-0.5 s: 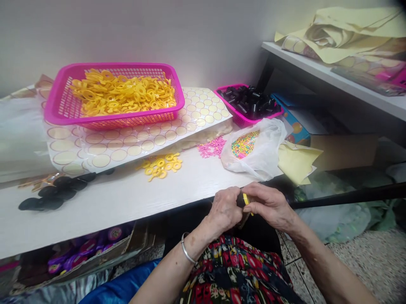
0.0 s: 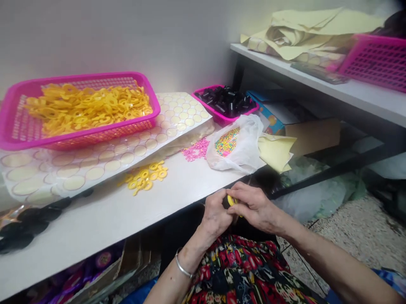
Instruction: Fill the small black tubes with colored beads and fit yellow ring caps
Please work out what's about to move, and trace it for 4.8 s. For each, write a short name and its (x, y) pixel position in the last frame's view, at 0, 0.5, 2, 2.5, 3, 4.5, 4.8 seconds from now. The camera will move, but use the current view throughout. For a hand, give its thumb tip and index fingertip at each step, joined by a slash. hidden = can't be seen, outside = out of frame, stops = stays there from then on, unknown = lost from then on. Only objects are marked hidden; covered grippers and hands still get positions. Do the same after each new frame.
yellow ring cap: (231, 201) (207, 179) (207, 178) (207, 180) (210, 182) (209, 179) (206, 182)
small black tube: (226, 203) hidden hidden hidden hidden (206, 184) hidden
left hand: (234, 206)/(234, 202) (203, 181)/(205, 176) (207, 173)/(208, 176) (204, 170)/(205, 181) (205, 173)/(208, 179) (213, 186)/(211, 181) (211, 186)/(210, 185)
right hand: (232, 206)/(226, 205) (210, 182)/(208, 184) (204, 182)/(203, 182) (207, 168)/(209, 179) (206, 171)/(207, 178) (210, 173)/(211, 178) (207, 176)/(207, 180)

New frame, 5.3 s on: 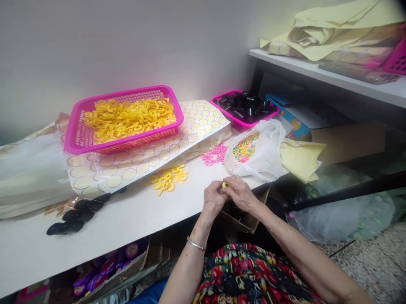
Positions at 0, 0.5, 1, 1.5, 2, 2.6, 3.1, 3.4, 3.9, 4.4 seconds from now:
yellow ring cap: (225, 185) (229, 185) (226, 185) (226, 182) (233, 186) (264, 230) (280, 245) (273, 246) (262, 242) (261, 236)
small black tube: hidden hidden hidden hidden hidden (256, 227) (273, 245) hidden hidden hidden
left hand: (229, 193)/(227, 184) (226, 181)/(228, 183) (225, 180)/(227, 184) (227, 178)/(227, 183) (233, 199)/(232, 186) (261, 235)/(270, 224) (283, 254)/(281, 235) (277, 254)/(278, 238) (263, 247)/(270, 241) (264, 240)/(269, 235)
right hand: (224, 189)/(221, 184) (223, 189)/(222, 187) (223, 190)/(220, 188) (224, 188)/(223, 181) (229, 190)/(230, 189) (272, 225)/(262, 219) (302, 281)/(275, 228) (287, 272)/(273, 231) (265, 250)/(255, 226) (261, 248)/(248, 224)

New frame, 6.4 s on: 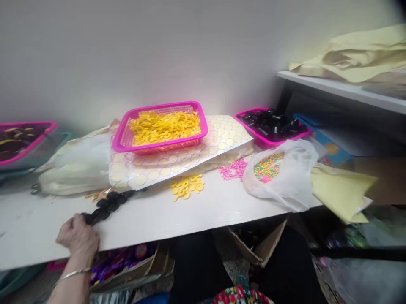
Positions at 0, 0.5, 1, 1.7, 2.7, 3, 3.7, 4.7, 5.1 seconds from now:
small black tube: hidden (87, 227) (218, 188) (249, 187) (245, 187) (245, 186) (238, 191) stops

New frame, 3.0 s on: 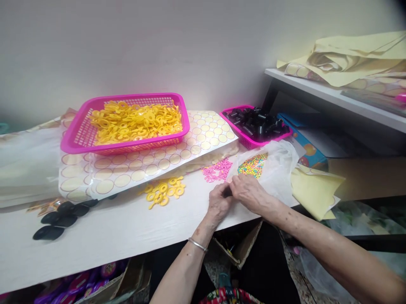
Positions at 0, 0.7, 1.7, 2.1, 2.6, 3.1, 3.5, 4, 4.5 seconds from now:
small black tube: (226, 192) (219, 197) stops
left hand: (236, 195)/(234, 186) (224, 202)/(223, 193) (222, 204)/(220, 195) stops
right hand: (239, 189)/(235, 190) (249, 175)/(252, 178) (234, 178)/(232, 180) (227, 183)/(225, 184) (225, 179)/(222, 180) (225, 178)/(222, 178) (234, 209)/(229, 209) (233, 204)/(228, 202) (235, 200)/(232, 200)

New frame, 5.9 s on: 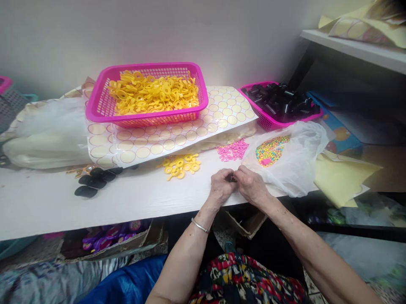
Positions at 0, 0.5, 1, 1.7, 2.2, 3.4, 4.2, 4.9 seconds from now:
yellow ring cap: hidden hidden hidden hidden hidden (244, 190) (235, 177) (236, 175)
left hand: (235, 183)/(237, 176) (238, 182)/(237, 176) (236, 182)/(235, 174) (236, 184)/(234, 175) (204, 171)/(203, 167) (235, 189)/(233, 192) (234, 174)/(236, 175) (234, 172)/(234, 174)
right hand: (238, 177)/(234, 179) (236, 176)/(232, 179) (273, 157)/(269, 159) (234, 157)/(233, 158) (240, 156)/(237, 156) (240, 195)/(239, 187) (234, 181)/(234, 180) (234, 179)/(231, 170)

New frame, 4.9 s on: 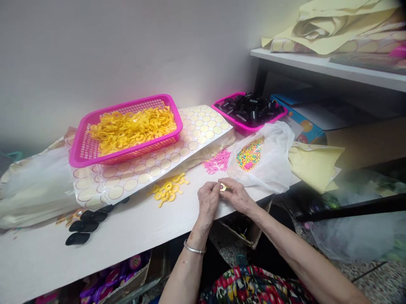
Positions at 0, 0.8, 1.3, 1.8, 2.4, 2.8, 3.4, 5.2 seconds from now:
small black tube: hidden (224, 195) (222, 192) (253, 229) hidden hidden hidden hidden
yellow ring cap: (223, 187) (223, 191) (223, 188) (259, 225) (286, 244) (274, 244) (255, 248) hidden
left hand: (220, 184)/(222, 186) (222, 184)/(224, 186) (230, 197)/(227, 185) (263, 232)/(264, 218) (285, 250)/(289, 244) (280, 249)/(282, 246) (260, 256)/(261, 247) unknown
right hand: (221, 191)/(217, 182) (223, 182)/(221, 188) (223, 183)/(224, 190) (273, 225)/(252, 215) (289, 262)/(269, 229) (278, 251)/(263, 234) (254, 261)/(246, 242) (249, 227)/(247, 228)

